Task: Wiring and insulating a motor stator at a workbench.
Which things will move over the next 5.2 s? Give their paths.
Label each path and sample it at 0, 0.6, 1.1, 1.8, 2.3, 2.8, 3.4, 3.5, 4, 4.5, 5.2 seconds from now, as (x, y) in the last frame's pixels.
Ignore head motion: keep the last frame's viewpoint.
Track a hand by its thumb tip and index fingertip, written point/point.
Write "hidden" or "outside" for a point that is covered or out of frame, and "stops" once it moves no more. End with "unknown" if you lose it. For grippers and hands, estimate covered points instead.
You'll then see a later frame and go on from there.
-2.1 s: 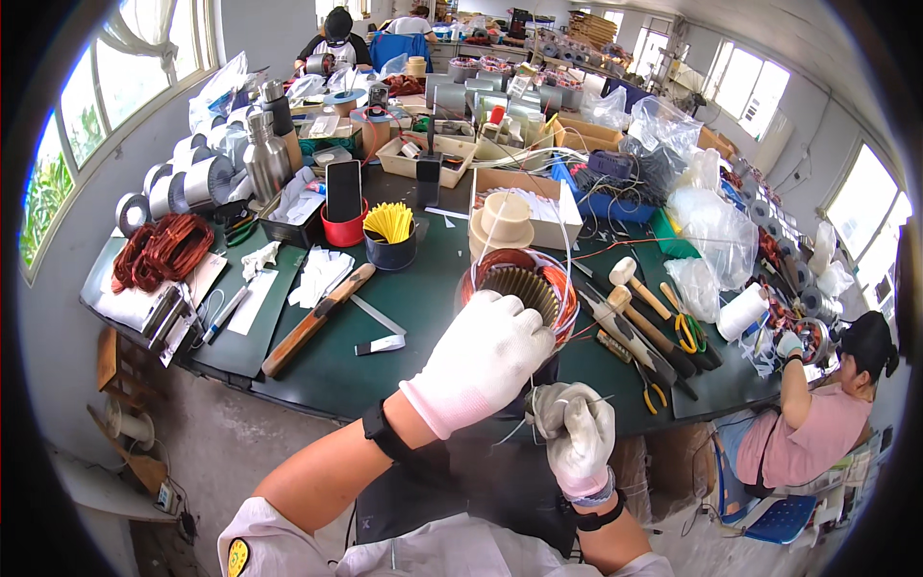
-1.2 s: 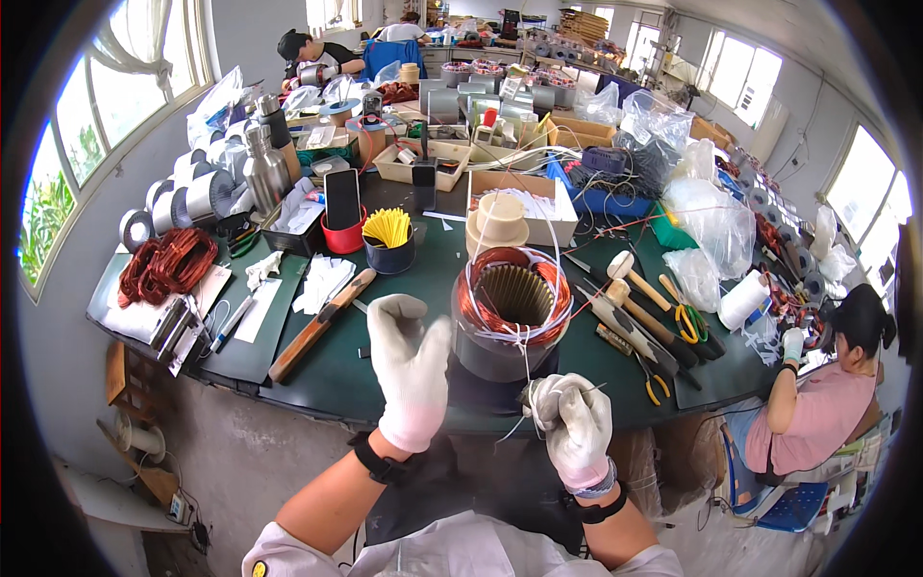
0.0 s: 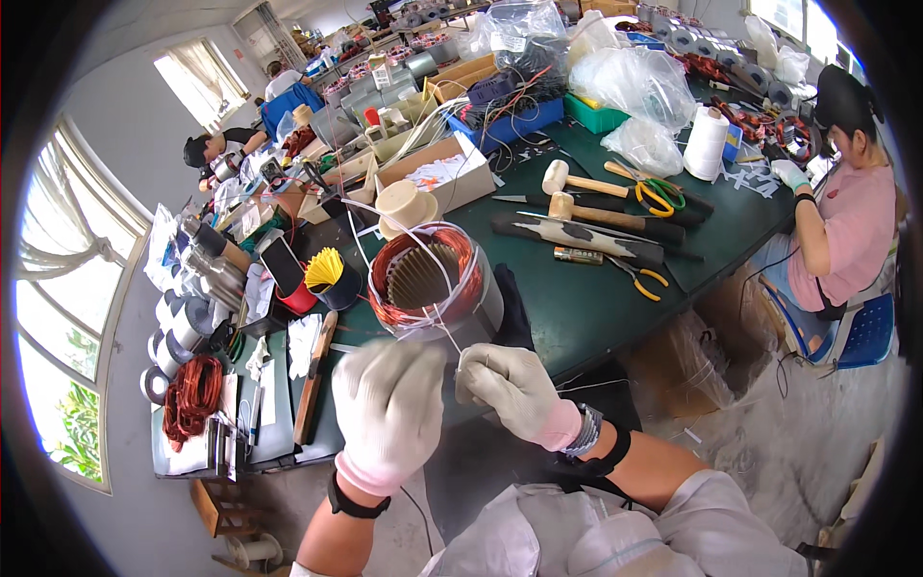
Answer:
white lacing cord with needle: (453, 342) (489, 380) (439, 324) (471, 357) (465, 300) (597, 353) (586, 335) (566, 362) (543, 349) (589, 363) (472, 337)
left hand: (428, 365)/(420, 347) (431, 331)/(422, 293) (428, 334)/(431, 293) (431, 320)/(408, 266) (444, 328)/(431, 287) (463, 331)/(454, 299) (457, 325)/(446, 292) (457, 326)/(449, 295) (455, 326)/(447, 298) (462, 328)/(457, 296) (464, 329)/(460, 300)
right hand: (463, 370)/(466, 394) (509, 364)/(505, 332) (470, 349)/(471, 337) (469, 326)/(460, 310) (484, 339)/(476, 312) (688, 413)/(696, 416) (779, 454)/(780, 453) (761, 443)/(761, 440) (615, 409)/(609, 402) (756, 418)/(760, 411) (461, 304)/(459, 326)

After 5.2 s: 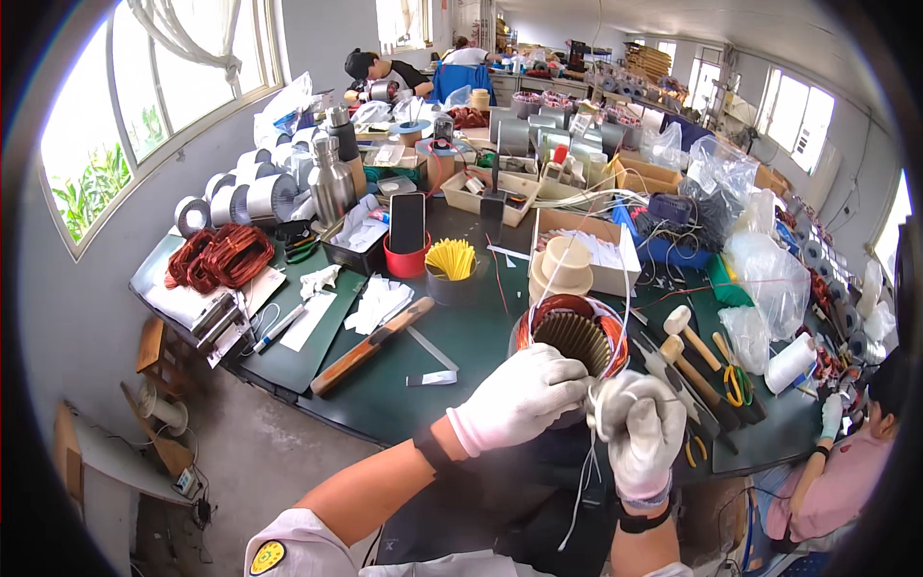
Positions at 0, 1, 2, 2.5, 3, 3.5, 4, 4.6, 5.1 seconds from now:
motor stator with copper windings: (570, 346) (579, 358) (591, 374) (590, 362) (594, 369) (583, 350) (584, 359) stops
white lacing cord with needle: (593, 426) (602, 428) (611, 438) (561, 405) (588, 450) (606, 407) (582, 449) (568, 440) (593, 481)
left hand: (571, 409)/(593, 387) (551, 390)/(581, 358) (560, 382)/(589, 357) (557, 385)/(581, 350) (556, 377)/(619, 318) (548, 387)/(586, 351) (544, 388)/(575, 363) (553, 395)/(584, 361) (555, 399)/(585, 366)
right hand: (632, 405)/(598, 414) (614, 430)/(625, 406) (637, 435)/(649, 413) (572, 426)/(582, 404) (612, 398)/(614, 346) (606, 441)/(612, 420) (637, 539)/(624, 531) (573, 514)/(562, 503) outside

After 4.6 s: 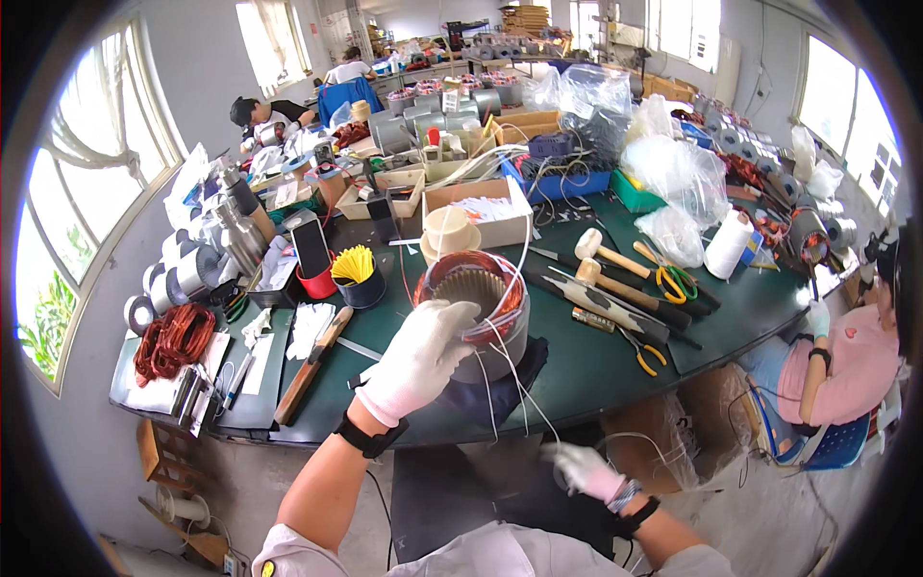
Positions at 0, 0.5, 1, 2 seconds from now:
white lacing cord with needle: (525, 392) (588, 424) (503, 376) (494, 362)
left hand: (464, 351)/(472, 310) (467, 354)/(476, 315) (461, 350)/(483, 322) (481, 357)/(483, 326)
right hand: (558, 460)/(545, 453) (735, 548)/(739, 543) (519, 430)/(505, 416) (532, 360)/(507, 372)

